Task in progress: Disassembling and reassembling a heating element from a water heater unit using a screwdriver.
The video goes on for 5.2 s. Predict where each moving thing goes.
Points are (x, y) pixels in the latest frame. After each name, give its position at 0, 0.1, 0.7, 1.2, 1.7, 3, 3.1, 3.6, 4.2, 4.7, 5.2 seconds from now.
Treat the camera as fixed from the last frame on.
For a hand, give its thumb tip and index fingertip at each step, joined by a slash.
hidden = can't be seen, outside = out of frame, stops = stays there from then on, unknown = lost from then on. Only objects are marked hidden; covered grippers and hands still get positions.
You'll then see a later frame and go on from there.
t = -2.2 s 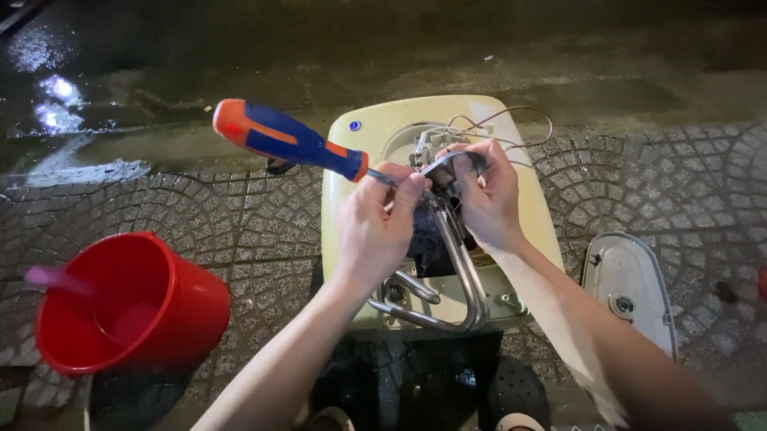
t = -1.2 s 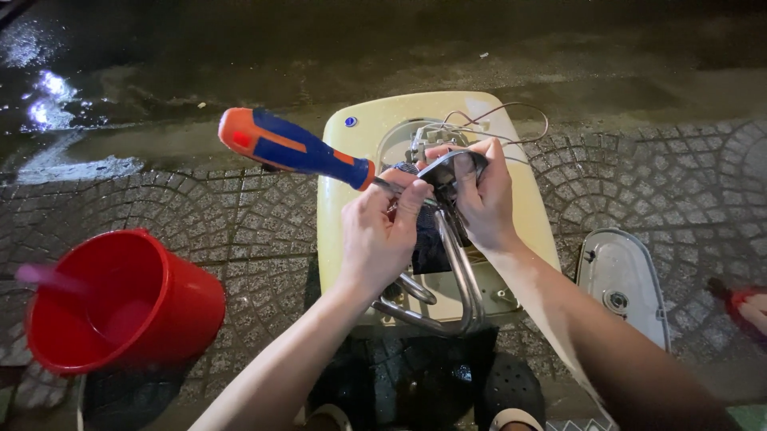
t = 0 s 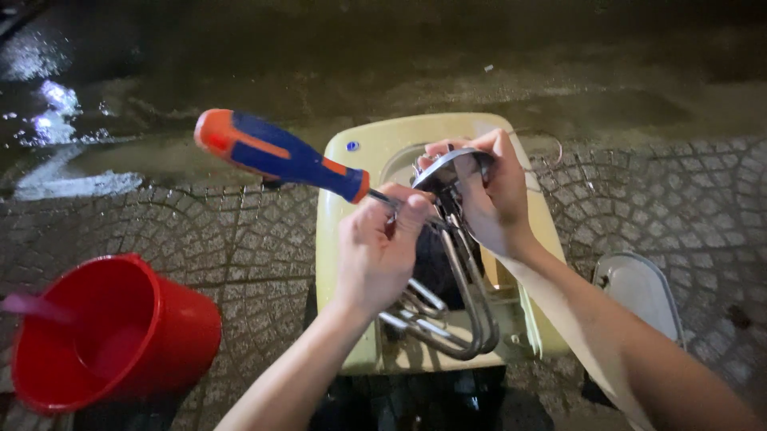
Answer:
blue and orange screwdriver: (309, 168) (307, 165) (357, 111) (365, 109) (364, 110) (364, 121) (359, 121) (340, 127) (359, 131) (368, 128) (353, 127)
metal heating element with flange: (455, 254) (451, 236) (467, 221) (474, 217) (475, 219) (478, 215) (477, 211) (472, 203) (478, 214) stops
left hand: (417, 197)/(428, 214) (418, 187)/(431, 201) (444, 142)/(450, 162) (450, 137)/(458, 159) (447, 133)/(457, 155) (448, 140)/(455, 156) (445, 137)/(453, 153) (428, 130)/(442, 145) (448, 141)/(456, 159) (456, 149)/(463, 169) (442, 137)/(453, 159)
right hand: (457, 147)/(463, 157) (446, 132)/(453, 139) (488, 125)/(488, 130) (491, 124)/(485, 127) (491, 123)/(487, 127) (485, 122)/(482, 132) (477, 120)/(474, 131) (466, 108)/(457, 115) (473, 118)/(461, 126) (478, 122)/(468, 135) (477, 118)/(468, 128)

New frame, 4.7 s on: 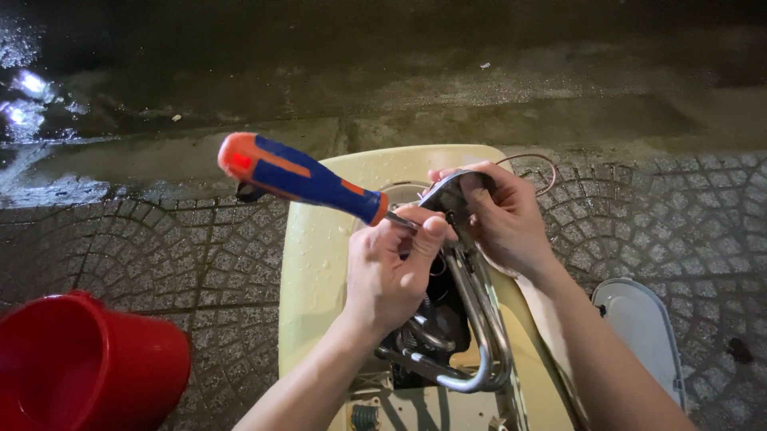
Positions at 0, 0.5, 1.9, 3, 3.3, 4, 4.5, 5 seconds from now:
blue and orange screwdriver: (328, 187) (308, 190) (320, 207) (318, 195) stops
left hand: (437, 218)/(446, 236) (418, 206)/(434, 226) (426, 221)/(439, 236) (421, 214)/(435, 227) stops

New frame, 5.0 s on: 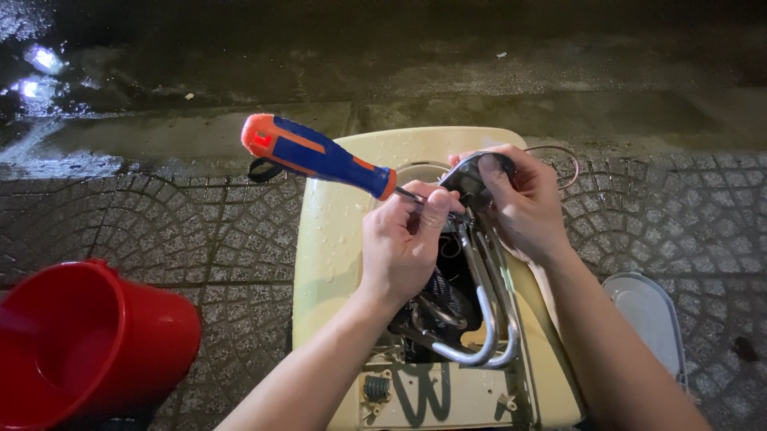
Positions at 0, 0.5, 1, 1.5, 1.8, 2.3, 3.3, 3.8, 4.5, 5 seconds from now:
blue and orange screwdriver: (342, 164) (344, 170) (344, 185) (346, 186) (347, 190) (349, 187) (358, 169) (355, 201) (339, 223) (340, 220)
metal heating element with flange: (479, 261) (480, 262) (480, 261) (481, 261) (479, 261) (484, 261) (470, 253) (473, 284) (462, 293) (459, 291)
left hand: (441, 187)/(456, 205) (446, 192)/(458, 206) (448, 196)/(456, 204) (452, 204)/(461, 212) (449, 195)/(456, 202) (459, 207)/(467, 214) (464, 208)/(448, 206) (449, 234)/(452, 226) (440, 245)/(438, 240) (440, 231)/(435, 230)
right hand: (484, 152)/(469, 161) (483, 148)/(468, 156) (483, 150)/(468, 158) (478, 152)/(466, 165) (479, 147)/(474, 172) (481, 145)/(476, 173) (488, 158)/(494, 187) (470, 205)/(483, 194) (445, 216)/(465, 192) (459, 212)/(481, 208)

